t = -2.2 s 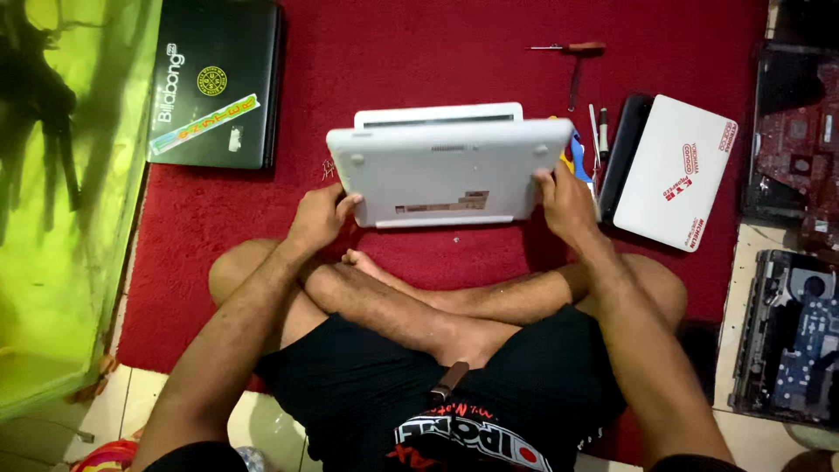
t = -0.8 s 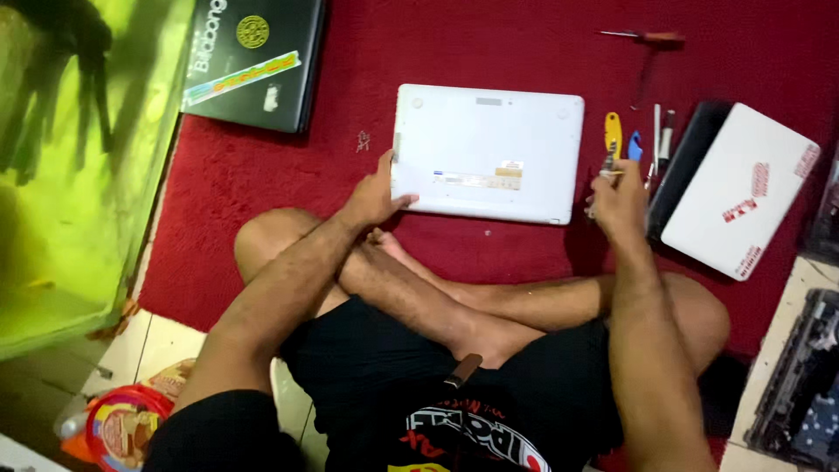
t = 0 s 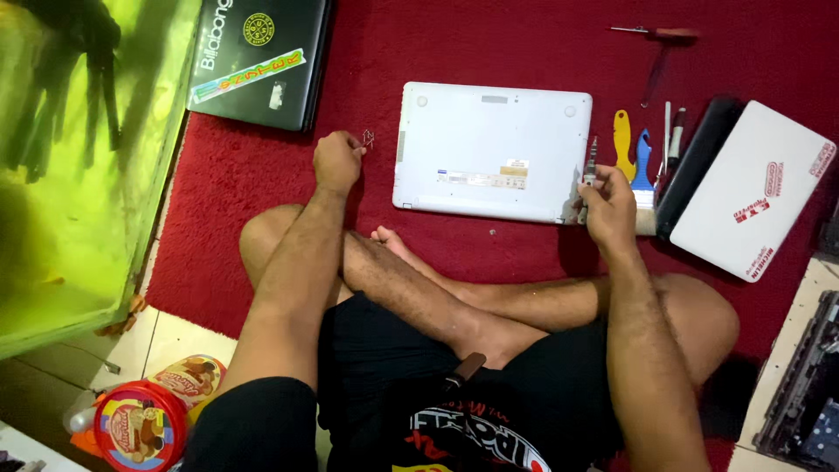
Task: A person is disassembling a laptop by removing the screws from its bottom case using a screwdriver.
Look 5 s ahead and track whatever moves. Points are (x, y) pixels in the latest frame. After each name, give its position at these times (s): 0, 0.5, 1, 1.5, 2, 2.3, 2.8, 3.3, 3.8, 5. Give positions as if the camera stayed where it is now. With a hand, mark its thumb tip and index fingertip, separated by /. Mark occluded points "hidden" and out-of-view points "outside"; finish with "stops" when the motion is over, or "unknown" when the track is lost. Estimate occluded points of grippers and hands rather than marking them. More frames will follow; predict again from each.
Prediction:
black and silver screwdriver: (589, 177) (588, 170) (555, 198) (552, 200) (540, 198) (531, 194) (521, 198) (502, 200) hidden (520, 194)
tiny screw: hidden hidden (505, 185) (508, 192) (515, 200) hidden hidden hidden hidden hidden
left hand: (361, 152)/(358, 150) (366, 141)/(365, 140) (498, 189)/(499, 183) (502, 194)/(508, 190) (508, 207)/(514, 203) (504, 207)/(513, 202) (503, 208)/(511, 203) (497, 208)/(505, 198) (488, 195)/(495, 181) (346, 134)/(353, 128)
right hand: (582, 185)/(588, 170) (585, 182)/(592, 163) (558, 200)/(566, 192) (561, 196)/(564, 196) (543, 197)/(545, 195) (529, 192)/(534, 199) (521, 199)/(527, 203) (522, 202)/(514, 191) (520, 203)/(512, 185) (520, 190)/(520, 175)

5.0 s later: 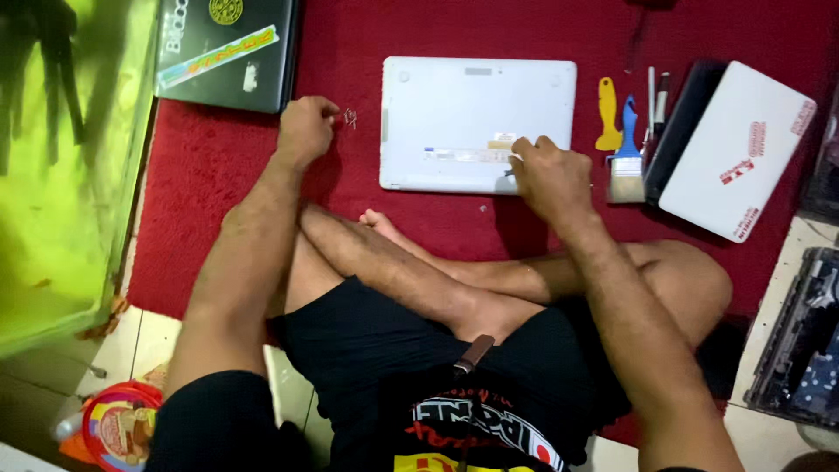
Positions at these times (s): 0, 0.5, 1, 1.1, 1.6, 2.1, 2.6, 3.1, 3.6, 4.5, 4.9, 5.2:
black and silver screwdriver: (516, 169) (514, 167) (509, 171) (511, 171) (474, 155) (469, 157) (461, 161) (456, 161) (446, 165) (430, 173) stops
left hand: (332, 119)/(339, 112) (351, 129)/(349, 125) (347, 126)/(346, 125) (349, 126)/(346, 123) (416, 157)/(411, 154) (429, 164)/(431, 158) (431, 166)/(434, 165) (437, 170)/(436, 169) (427, 177)/(442, 173) (387, 131)/(400, 121) (339, 121)/(344, 115) (355, 128)/(340, 124)
right hand: (516, 165)/(515, 150) (515, 169)/(507, 131) (508, 170)/(509, 145) (511, 171)/(510, 149) (482, 161)/(483, 151) (470, 156)/(474, 147) (466, 161)/(466, 152) (459, 162)/(461, 155) (446, 165)/(452, 160) (434, 165)/(428, 158) (434, 169)/(431, 151) (441, 164)/(426, 142)

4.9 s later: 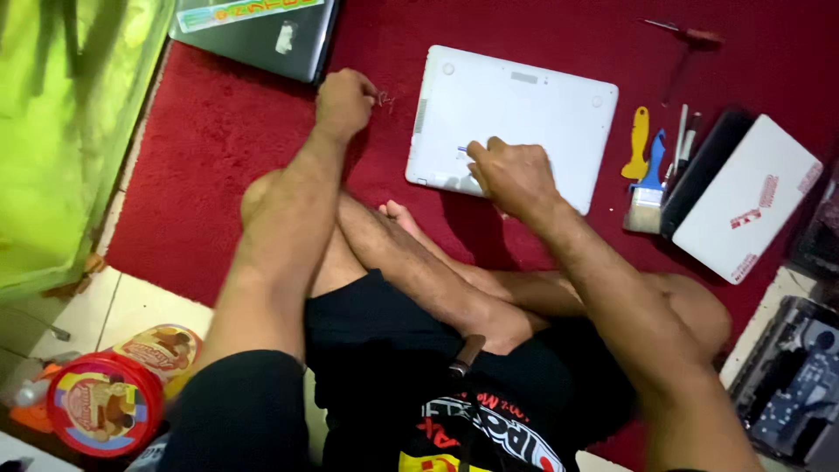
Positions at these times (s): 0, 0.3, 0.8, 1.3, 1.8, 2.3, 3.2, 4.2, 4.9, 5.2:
black and silver screwdriver: (475, 170) (476, 170) (479, 170) (478, 171) (476, 169) (478, 165) (475, 173) (476, 172) (481, 168) (460, 86)
left hand: (371, 98)/(377, 93) (384, 108)/(369, 101) (365, 94)/(365, 95) (391, 58)/(384, 84) (428, 80)/(430, 80) (434, 92)/(431, 93) (429, 94)/(430, 92) (430, 90)/(428, 86) stops
right hand: (474, 168)/(474, 149) (483, 165)/(473, 140) (480, 160)/(475, 147) (479, 160)/(473, 138) (480, 161)/(468, 142) (482, 155)/(476, 145) (482, 170)/(474, 151) (471, 168)/(488, 163) (479, 171)/(489, 158) (459, 85)/(466, 80)

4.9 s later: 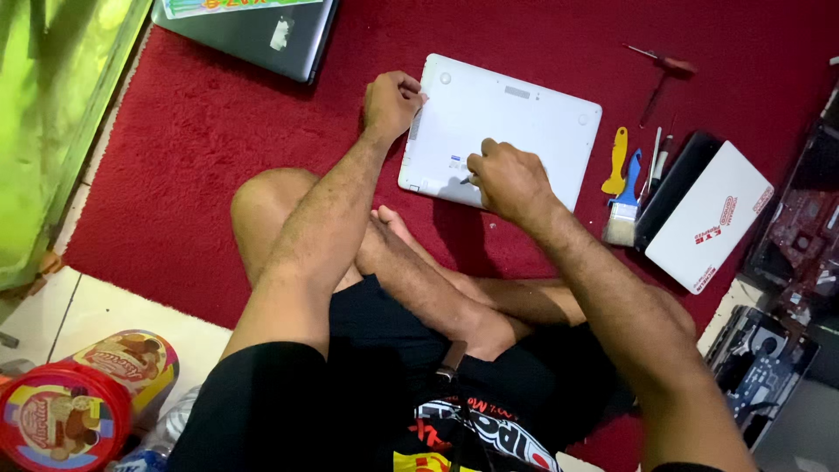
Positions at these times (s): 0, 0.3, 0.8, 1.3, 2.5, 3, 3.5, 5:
black and silver screwdriver: (472, 178) (457, 97) (447, 89) (435, 84) (432, 85) hidden hidden (453, 76)
left hand: (423, 98)/(421, 93) (422, 99)/(418, 94) (421, 100)/(418, 94) (383, 79)/(395, 75) (383, 108)/(384, 104) (377, 112)/(371, 103) (387, 101)/(380, 109) (438, 141)/(440, 142)
right hand: (471, 181)/(480, 168) (455, 96)/(462, 91) (448, 87)/(452, 82) (438, 78)/(426, 50) (435, 73)/(423, 39) (436, 72)/(421, 41) (439, 74)/(420, 38) (453, 80)/(457, 70)

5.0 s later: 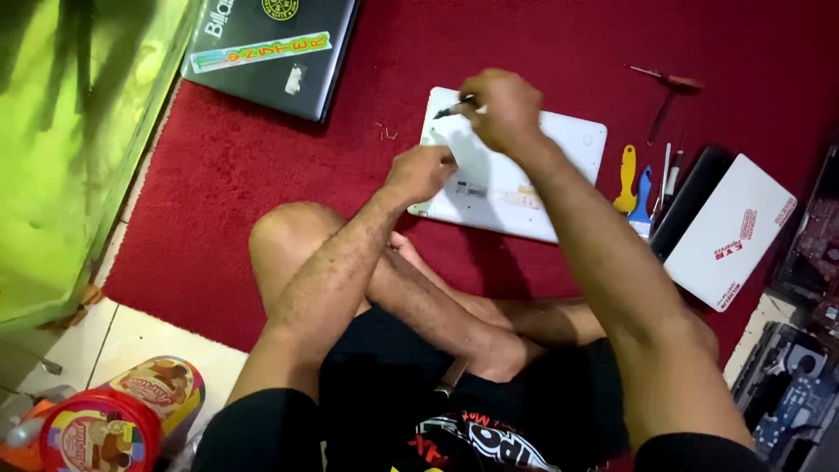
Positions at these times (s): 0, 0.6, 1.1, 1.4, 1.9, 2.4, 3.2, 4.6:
black and silver screwdriver: (459, 108) (616, 179) (658, 192) (658, 168) (636, 159) (634, 168) (629, 164) (633, 159)
tiny screw: hidden (559, 171) (598, 185) (618, 167) (603, 159) hidden hidden hidden
left hand: (448, 169)/(450, 169) (555, 179)/(557, 173) (595, 184)/(594, 185) (617, 172)/(614, 169) (586, 164)/(601, 162) (599, 171)/(616, 149) (496, 108)/(505, 98) (412, 125)/(401, 127)
right hand: (459, 111)/(463, 102) (622, 179)/(630, 165) (664, 188)/(667, 180) (658, 168)/(663, 161) (647, 156)/(647, 156) (641, 157)/(644, 146) (638, 148)/(642, 133) (637, 150)/(644, 115)

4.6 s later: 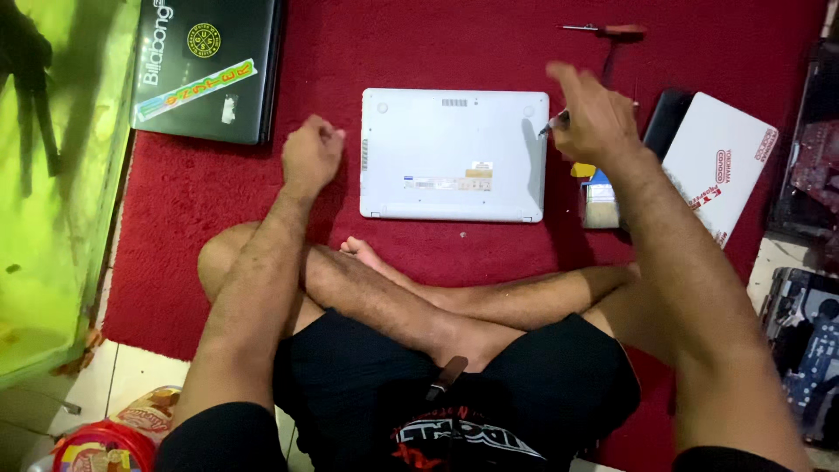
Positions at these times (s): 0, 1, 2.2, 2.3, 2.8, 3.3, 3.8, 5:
black and silver screwdriver: (556, 122) (553, 127) (553, 135) (556, 129) (549, 133) (550, 132) (576, 205) (563, 217)
tiny screw: hidden (505, 169) (513, 179) (517, 183) (524, 192) (532, 201) (539, 210) (541, 216)
left hand: (340, 133)/(331, 137) (512, 173)/(512, 171) (519, 182)/(516, 180) (521, 186)/(519, 182) (540, 220)/(539, 216) (537, 219)/(537, 217) (538, 216)/(541, 206) (535, 216)/(539, 208)
right hand: (557, 113)/(555, 75) (558, 114)/(555, 81) (559, 118)/(560, 101) (559, 124)/(557, 101) (558, 123)/(561, 108) (562, 121)/(560, 111) (580, 202)/(580, 195) (565, 218)/(565, 215)

